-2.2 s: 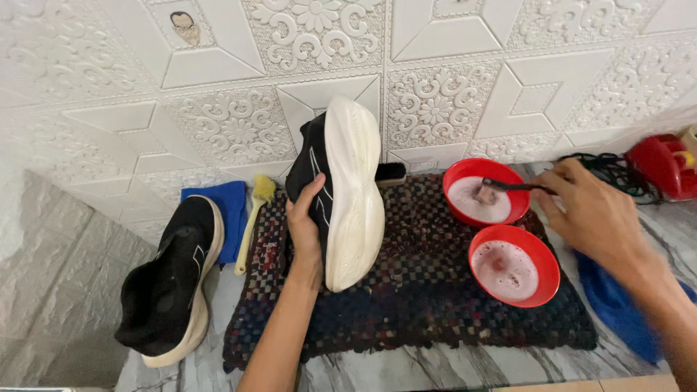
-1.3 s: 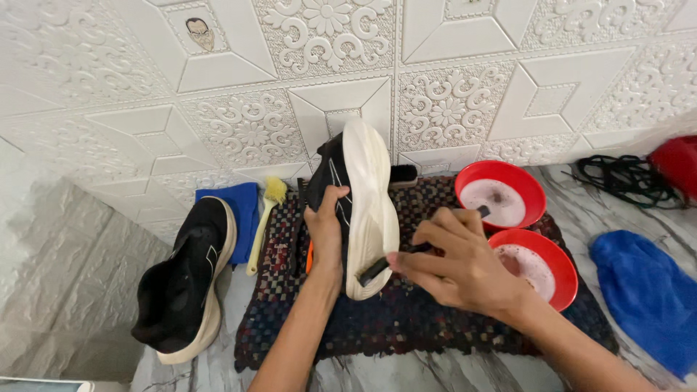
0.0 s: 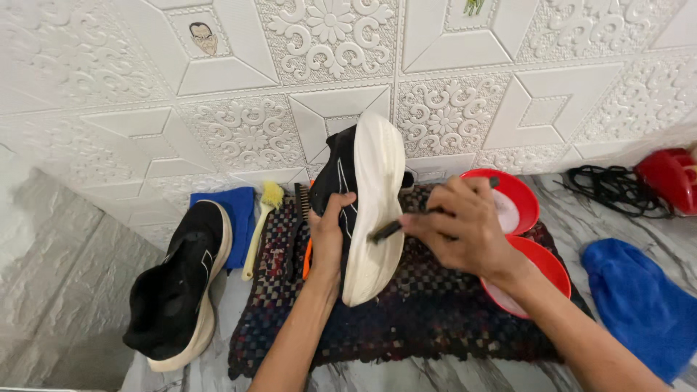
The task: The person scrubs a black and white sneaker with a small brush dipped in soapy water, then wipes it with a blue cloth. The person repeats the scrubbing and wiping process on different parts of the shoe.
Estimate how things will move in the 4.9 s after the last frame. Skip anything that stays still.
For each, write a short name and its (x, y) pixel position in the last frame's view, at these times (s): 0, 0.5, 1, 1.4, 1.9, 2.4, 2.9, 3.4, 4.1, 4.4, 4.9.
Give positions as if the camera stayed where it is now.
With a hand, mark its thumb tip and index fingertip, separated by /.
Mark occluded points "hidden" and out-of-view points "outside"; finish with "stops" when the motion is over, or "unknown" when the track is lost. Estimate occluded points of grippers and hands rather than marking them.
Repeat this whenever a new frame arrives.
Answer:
black sneaker with white sole: (364, 205) (364, 207) (346, 200) (318, 190) (333, 195) (323, 195) (318, 183) (333, 180) (319, 193) (338, 205) (317, 196)
small black brush: (427, 216) (422, 220) (439, 201) (422, 288) stops
blue wiping cloth: (640, 305) (640, 305) (640, 305) (640, 305) (623, 290) (349, 196) (366, 207) (397, 162) (408, 250) (376, 201) (335, 217)
left hand: (351, 203)/(340, 211) (350, 198)/(336, 207) (323, 194)/(316, 202) (311, 194)/(296, 187) (333, 196)/(322, 188) (327, 195)/(331, 209) (321, 183)/(327, 204) (339, 183)/(342, 211) (297, 179)/(289, 187) (302, 193)/(308, 192) (287, 201)/(287, 181)
right hand: (411, 227)/(409, 233) (403, 234)/(426, 241) (447, 216)/(436, 200) (520, 256)/(519, 233) (629, 275)/(640, 262) (364, 222)/(344, 210) (365, 224)/(336, 207) (373, 189)/(355, 163) (391, 214)/(379, 209) (374, 225)/(352, 213) (347, 241)/(332, 213)

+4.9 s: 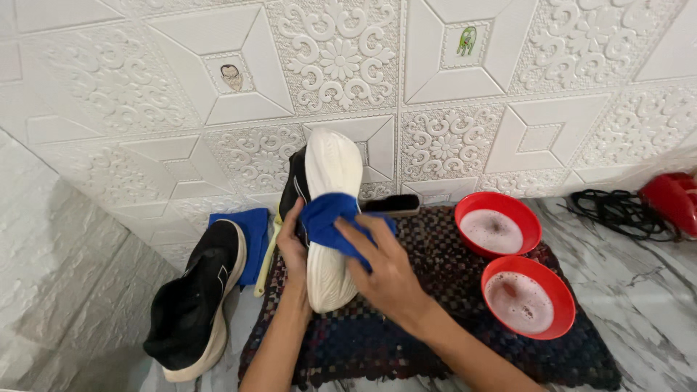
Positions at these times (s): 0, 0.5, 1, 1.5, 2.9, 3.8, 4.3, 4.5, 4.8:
black sneaker with white sole: (327, 216) (312, 213) (311, 210) (322, 209) (315, 207) (351, 207) (334, 216) (329, 216) (366, 226)
blue wiping cloth: (340, 224) (328, 211) (304, 298) (324, 289) (639, 285) (626, 314) stops
left hand: (299, 220)/(300, 202) (285, 212)/(288, 197) (268, 206)/(278, 204) (286, 206)/(296, 205) (302, 209)/(293, 196) (358, 224)/(336, 207) (348, 216)/(340, 255) (352, 236)/(340, 256) (385, 276)/(369, 281)
right hand: (353, 255)/(339, 228) (344, 247)/(322, 220) (316, 332)/(304, 327) (333, 312)/(317, 308) (641, 276)/(633, 244) (400, 246)/(407, 221) (405, 263)/(394, 239) (419, 244)/(400, 237) (393, 227)/(380, 232)

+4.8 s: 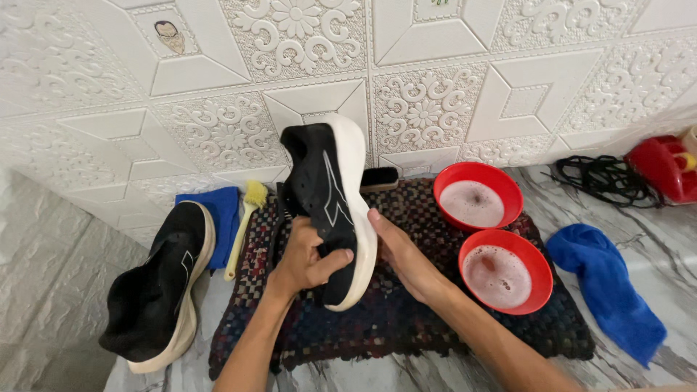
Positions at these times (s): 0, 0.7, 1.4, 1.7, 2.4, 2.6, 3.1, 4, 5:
black sneaker with white sole: (334, 205) (359, 191) (357, 190) (361, 190) (360, 191) (355, 193) (359, 193) (357, 196) (302, 173)
left hand: (356, 257)/(339, 264) (334, 236)/(349, 235) (371, 252)/(359, 244) (377, 252)/(364, 254) (364, 231)/(367, 242) (362, 224)/(353, 188) (356, 208)/(343, 197) (357, 207)/(343, 177) (303, 197)/(288, 166)
right hand: (359, 207)/(352, 210) (382, 218)/(372, 210) (387, 225)/(376, 208) (392, 224)/(381, 207) (393, 224)/(381, 205) (389, 223)/(378, 208) (394, 218)/(377, 206) (392, 216)/(380, 206) (406, 305)/(407, 302)

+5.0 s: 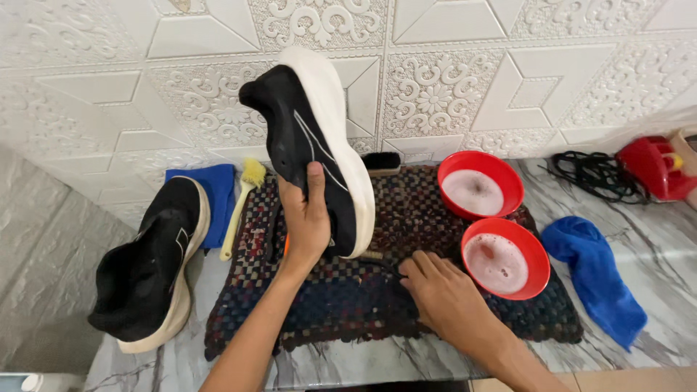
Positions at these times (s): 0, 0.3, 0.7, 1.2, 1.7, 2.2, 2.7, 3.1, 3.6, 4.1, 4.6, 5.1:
black sneaker with white sole: (314, 150) (311, 153) (327, 155) (330, 158) (352, 162) (361, 155) (343, 175) (350, 175) (347, 176) (353, 177) (346, 178) (343, 178)
small black brush: (405, 270) (495, 201) (506, 190) (532, 256) (512, 220) (437, 203) (430, 203) (415, 217) (424, 195) (498, 144) (512, 178) (539, 246)
left hand: (315, 175)/(298, 142) (315, 179)/(294, 142) (329, 181)/(328, 152) (331, 185)/(321, 150) (348, 190)/(345, 157) (361, 204)/(339, 219) (358, 199)/(339, 232) (366, 196)/(361, 225) (365, 196)/(363, 224) (365, 203)/(338, 234) (356, 199)/(335, 235) (351, 200)/(336, 234)
right hand: (407, 289)/(409, 286) (506, 219)/(499, 211) (510, 201)/(511, 190) (546, 265)/(544, 255) (527, 244)/(507, 219) (411, 223)/(416, 220) (400, 225)/(408, 222) (389, 248)/(404, 242) (395, 225)/(412, 213) (481, 158)/(494, 137) (525, 191)/(512, 176) (558, 267)/(549, 246)

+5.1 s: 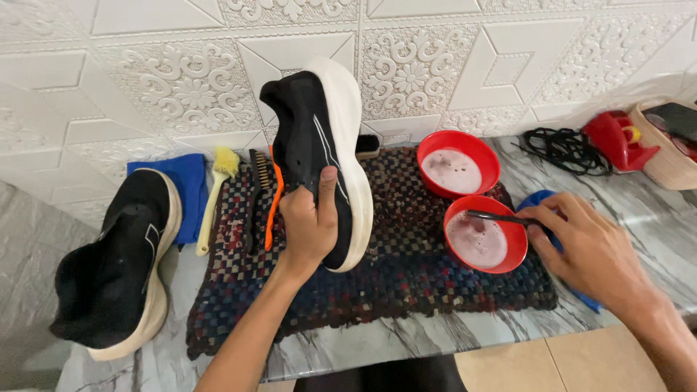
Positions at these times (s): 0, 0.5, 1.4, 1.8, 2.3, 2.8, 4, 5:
black sneaker with white sole: (322, 161) (343, 165) (345, 165) (353, 166) (351, 168) (350, 168) (344, 164) (339, 164)
small black brush: (516, 220) (429, 217) (399, 210) (424, 180) (396, 218) (421, 181) (410, 182) (504, 217)
left hand: (332, 183)/(318, 220) (359, 196)/(335, 225) (365, 195)/(353, 215) (364, 195)/(359, 218) (365, 191)/(364, 202) (364, 192)/(350, 222) (361, 190)/(359, 212) (346, 181)/(318, 135)
right hand: (535, 238)/(525, 219) (395, 246)/(414, 229) (367, 242)/(387, 224) (388, 213)/(412, 197) (363, 252)/(382, 235) (383, 217)/(411, 198) (378, 212)/(402, 195) (512, 227)/(508, 222)

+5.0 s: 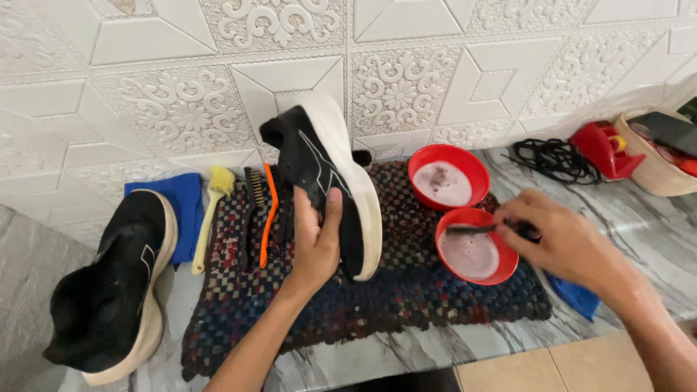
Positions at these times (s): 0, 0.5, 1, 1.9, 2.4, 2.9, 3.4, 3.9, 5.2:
black sneaker with white sole: (329, 183) (319, 175) (315, 176) (301, 169) (306, 170) (306, 170) (305, 168) (302, 167) (309, 174)
small black brush: (494, 229) (447, 227) (413, 187) (394, 217) (384, 234) (400, 198) (388, 213) (378, 236) (464, 171)
left hand: (335, 199)/(308, 155) (340, 208)/(331, 177) (334, 203)/(335, 181) (323, 197)/(319, 172) (328, 197)/(326, 174) (332, 199)/(328, 176) (326, 198)/(323, 174) stops
right hand: (502, 238)/(499, 233) (428, 245)/(454, 237) (382, 211)/(407, 194) (353, 250)/(385, 230) (348, 265)/(381, 249) (360, 229)/(392, 211) (351, 238)/(382, 224) (345, 269)/(372, 253) (471, 179)/(470, 175)

